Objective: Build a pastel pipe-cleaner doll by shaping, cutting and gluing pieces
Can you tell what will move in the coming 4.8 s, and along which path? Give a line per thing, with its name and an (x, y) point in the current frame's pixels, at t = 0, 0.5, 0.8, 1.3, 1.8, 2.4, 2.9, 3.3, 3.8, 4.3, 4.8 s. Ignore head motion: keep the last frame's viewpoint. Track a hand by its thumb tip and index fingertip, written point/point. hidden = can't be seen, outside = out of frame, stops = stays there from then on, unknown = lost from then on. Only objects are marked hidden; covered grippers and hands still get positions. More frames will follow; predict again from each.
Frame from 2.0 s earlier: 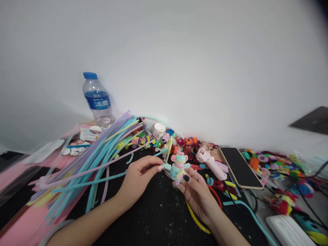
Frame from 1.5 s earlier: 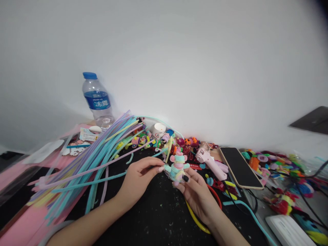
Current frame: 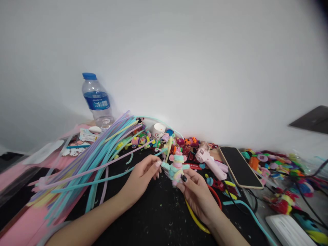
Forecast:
pastel pipe-cleaner doll: (176, 168) (174, 169) (174, 170) (174, 170) (174, 169) (182, 163) (176, 170) stops
left hand: (160, 162)/(163, 166) (164, 167)/(161, 180) (164, 167)/(162, 180) (164, 168)/(162, 180) (164, 168)/(163, 180) (162, 166)/(165, 164) (162, 167)/(163, 177) (165, 170)/(164, 181) (166, 171)/(164, 183) (162, 166)/(164, 176) (165, 170)/(165, 173)
right hand: (183, 177)/(180, 168) (180, 181)/(177, 172) (179, 181)/(175, 167) (178, 182)/(175, 168) (179, 180)/(176, 168) (184, 174)/(184, 166) (180, 182)/(179, 173) (179, 182)/(177, 170) (178, 183)/(176, 170) (180, 179)/(178, 173) (181, 180)/(178, 172)

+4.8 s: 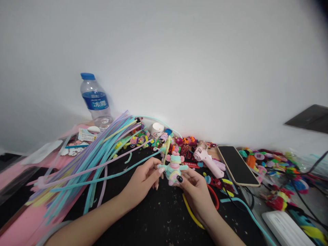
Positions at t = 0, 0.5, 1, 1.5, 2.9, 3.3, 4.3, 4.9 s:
pastel pipe-cleaner doll: (174, 168) (174, 168) (169, 170) (171, 172) (172, 176) stops
left hand: (163, 168)/(163, 171) (166, 173)/(165, 169) (171, 183)/(170, 165) (172, 187)/(171, 171) (174, 187)/(173, 176) (173, 189)/(169, 175) (165, 171)/(165, 184) (165, 171)/(164, 185)
right hand: (178, 178)/(176, 171) (178, 178)/(177, 167) (176, 181)/(178, 171) (183, 175)/(181, 180) (179, 179)/(170, 175) (173, 185)/(173, 170) (177, 188)/(177, 174) (176, 186)/(175, 175)

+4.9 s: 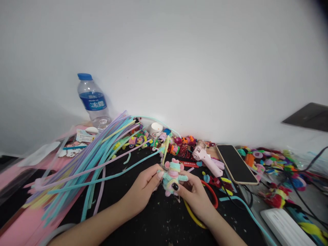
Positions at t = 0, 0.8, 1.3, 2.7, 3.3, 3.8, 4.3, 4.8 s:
pastel pipe-cleaner doll: (173, 176) (168, 166) (158, 159) (155, 159) (160, 160) (167, 177) (166, 182) (167, 180)
left hand: (164, 171)/(163, 184) (167, 176)/(166, 164) (155, 165)/(154, 151) (153, 171)/(154, 149) (160, 171)/(160, 153) (168, 192)/(171, 173) (170, 201)/(168, 174) (171, 198)/(163, 178)
right hand: (175, 186)/(174, 175) (178, 177)/(179, 170) (189, 168)/(183, 167) (188, 171)/(183, 169) (182, 177)/(179, 173) (178, 184)/(175, 183) (174, 190)/(176, 182) (176, 188)/(173, 188)

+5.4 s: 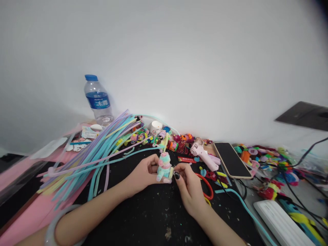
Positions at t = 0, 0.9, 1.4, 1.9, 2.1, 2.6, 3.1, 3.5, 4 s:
pastel pipe-cleaner doll: (165, 169) (162, 158) (168, 165) (162, 154) (161, 151) (155, 151) (154, 150) stops
short pale yellow pipe cleaner: (166, 144) (166, 144) (166, 144) (166, 144) (166, 144) (166, 144) (166, 144) (166, 144) (177, 137)
left hand: (169, 184)/(163, 168) (164, 168)/(163, 158) (167, 177)/(164, 164) (163, 162)/(159, 154) (160, 159)/(159, 147) (158, 157)/(154, 150) (153, 156)/(149, 143) (150, 155)/(149, 140) (150, 154)/(149, 140)
right hand: (177, 175)/(174, 174) (178, 172)/(176, 172) (175, 173)/(175, 178) (180, 171)/(177, 176) (181, 170)/(178, 175) (181, 169)/(178, 174) (182, 169)/(177, 169) (169, 156)/(168, 154) (182, 139)/(180, 139)

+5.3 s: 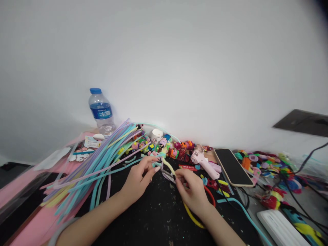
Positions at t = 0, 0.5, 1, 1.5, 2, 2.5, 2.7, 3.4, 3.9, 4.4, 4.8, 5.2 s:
short pale yellow pipe cleaner: (170, 167) (165, 176) (163, 179) (163, 180) (165, 180) (167, 177) (167, 176) (183, 180) (185, 181) (176, 184) (168, 187) (181, 179)
left hand: (157, 169)/(159, 163) (158, 164)/(159, 167) (154, 162)/(153, 166) (156, 163)/(156, 166) (157, 163)/(153, 168) (156, 162)/(154, 165) (156, 162)/(155, 165) (164, 173)/(164, 175) (170, 182)/(166, 192) (174, 213)/(166, 220) (171, 220)/(163, 223) (174, 202)/(167, 203)
right hand: (178, 178)/(175, 177) (173, 180)/(168, 180) (172, 182)/(173, 190) (171, 184)/(174, 191) (172, 184)/(176, 189) (173, 180)/(177, 186) (173, 180)/(177, 186) (174, 177)/(171, 187) (175, 182)/(176, 199) (165, 194)/(168, 212) (162, 203)/(175, 216) (173, 183)/(178, 199)

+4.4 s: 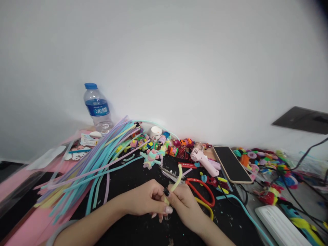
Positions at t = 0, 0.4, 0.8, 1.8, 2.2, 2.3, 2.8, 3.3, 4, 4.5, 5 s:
short pale yellow pipe cleaner: (177, 183) (168, 186) (181, 178) (185, 181) (185, 182) (184, 183) (180, 185) (180, 181) (180, 180) (176, 186) (181, 180)
left hand: (174, 212)/(166, 219) (171, 219)/(163, 222) (174, 200)/(167, 201) (167, 187)/(165, 197) (168, 180)/(169, 188) (169, 177)/(169, 180) (169, 175)/(164, 185) (165, 168)/(167, 173) (170, 180)/(165, 189) (164, 167)/(161, 178) (165, 172)/(164, 179)
right hand: (164, 192)/(168, 211) (162, 201)/(175, 214) (173, 182)/(178, 197) (174, 181)/(178, 195) (178, 178)/(178, 192) (175, 179)/(173, 191) (177, 185)/(171, 179) (177, 182)/(171, 186) (179, 180)/(175, 181) unknown

